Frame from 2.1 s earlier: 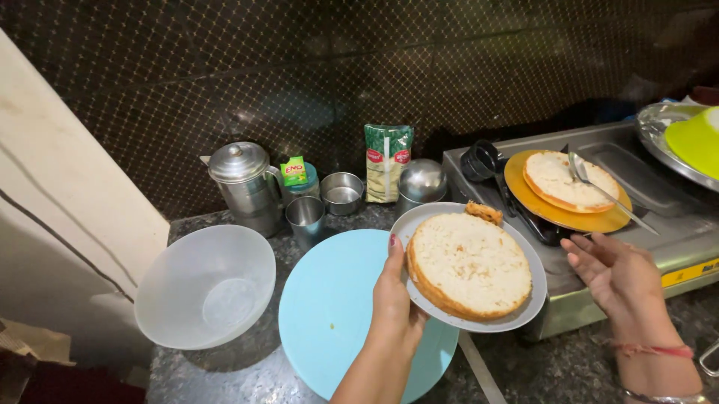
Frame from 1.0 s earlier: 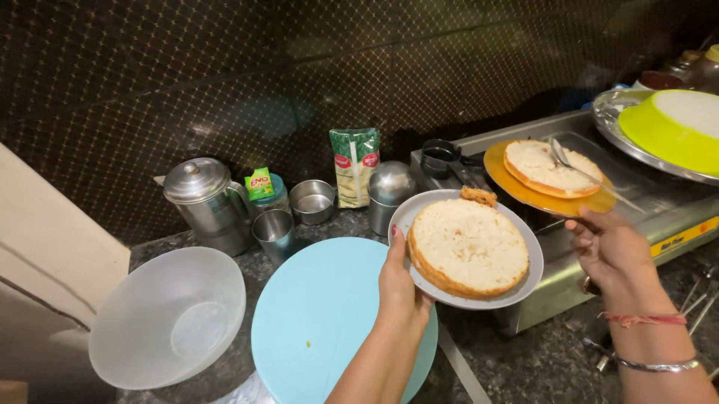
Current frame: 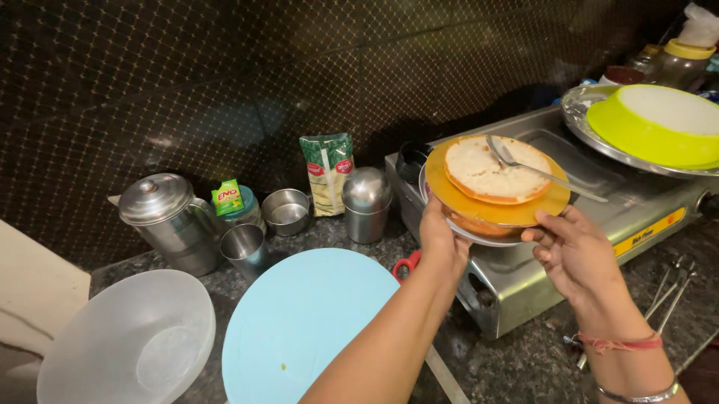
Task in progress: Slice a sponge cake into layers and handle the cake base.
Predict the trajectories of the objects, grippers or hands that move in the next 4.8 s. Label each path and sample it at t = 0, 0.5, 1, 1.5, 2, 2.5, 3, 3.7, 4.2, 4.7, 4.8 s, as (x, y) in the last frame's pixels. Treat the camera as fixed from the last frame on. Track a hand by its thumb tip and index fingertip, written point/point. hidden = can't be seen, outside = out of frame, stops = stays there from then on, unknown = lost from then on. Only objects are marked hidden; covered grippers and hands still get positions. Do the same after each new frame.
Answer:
grey plate with sponge cake layer: (477, 208) (485, 200) (491, 189) (497, 189) (500, 189) (499, 191) (502, 191) (481, 195) stops
yellow plate with cake layer and spoon: (498, 180) (506, 171) (515, 166) (522, 169) (528, 176) (526, 179) (527, 181) (512, 182) stops
left hand: (435, 190)/(453, 180) (439, 180)/(460, 172) (444, 171)/(465, 165) (455, 176)/(462, 173) (451, 172)/(463, 179) (450, 173)/(447, 182) (464, 184)/(443, 182) (371, 209)/(367, 196) (283, 254)/(292, 239) (320, 264)/(297, 236) (304, 273)/(291, 239)
right hand: (544, 215)/(539, 204) (550, 206)/(546, 199) (555, 200)/(550, 193) (561, 200)/(557, 194) (570, 211)/(566, 208) (565, 213)/(567, 217) (578, 216)/(571, 226) (454, 214)/(446, 219) (336, 257)/(329, 253) (315, 235)/(274, 253) (306, 242)/(255, 268)

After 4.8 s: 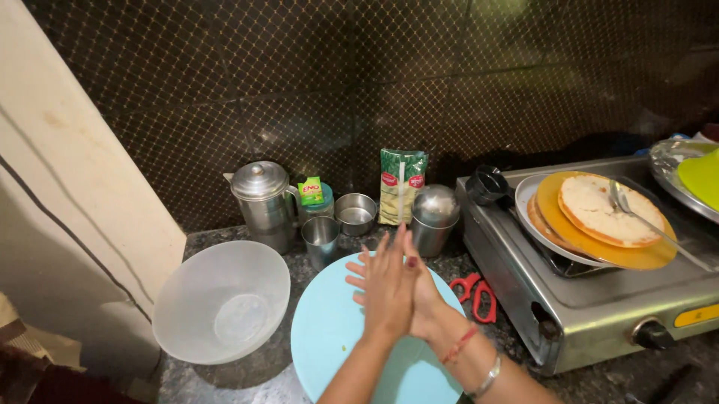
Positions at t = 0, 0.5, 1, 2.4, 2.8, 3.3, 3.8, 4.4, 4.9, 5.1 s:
left hand: (408, 259)/(396, 230) (356, 254)/(354, 253) (336, 287)/(331, 269) (349, 298)/(342, 275) (349, 299)/(344, 277) (349, 298)/(345, 276) (351, 293)/(349, 274) (355, 297)/(352, 276) stops
right hand: (410, 235)/(358, 250) (374, 282)/(378, 278) (406, 277)/(427, 268) (363, 291)/(373, 261) (366, 294)/(375, 264) (368, 294)/(377, 264) (369, 291)/(379, 262) stops

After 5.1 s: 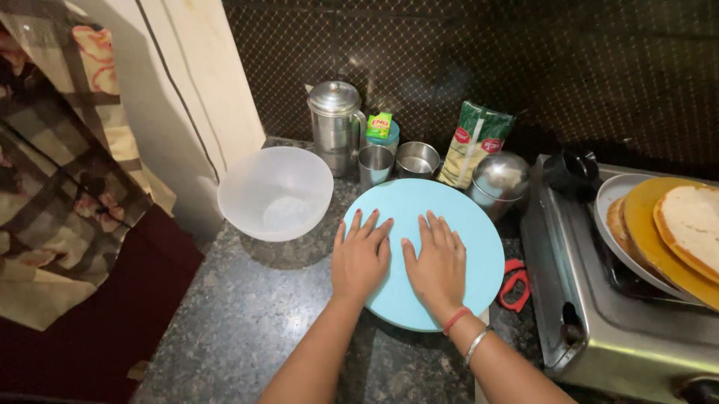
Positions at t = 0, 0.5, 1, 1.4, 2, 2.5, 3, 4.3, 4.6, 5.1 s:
right hand: (404, 242)/(424, 218) (404, 242)/(422, 218) (400, 239)/(417, 215) (395, 240)/(412, 217) (391, 241)/(412, 222) (389, 241)/(410, 221) (389, 242)/(411, 224) (378, 242)/(408, 227) stops

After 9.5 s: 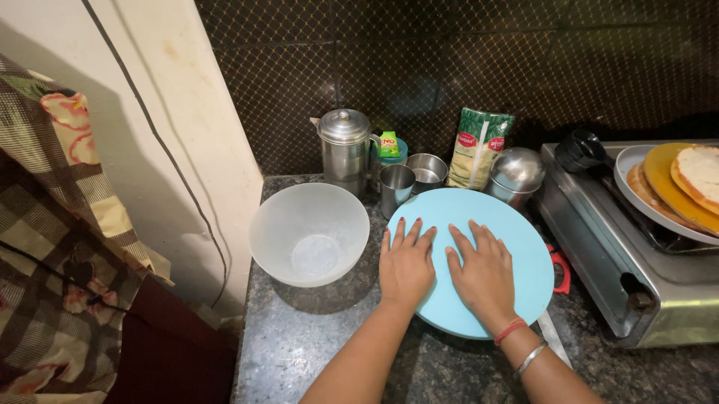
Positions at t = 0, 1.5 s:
left hand: (429, 247)/(433, 227) (372, 235)/(362, 202)
right hand: (448, 252)/(453, 226) (384, 216)/(389, 173)

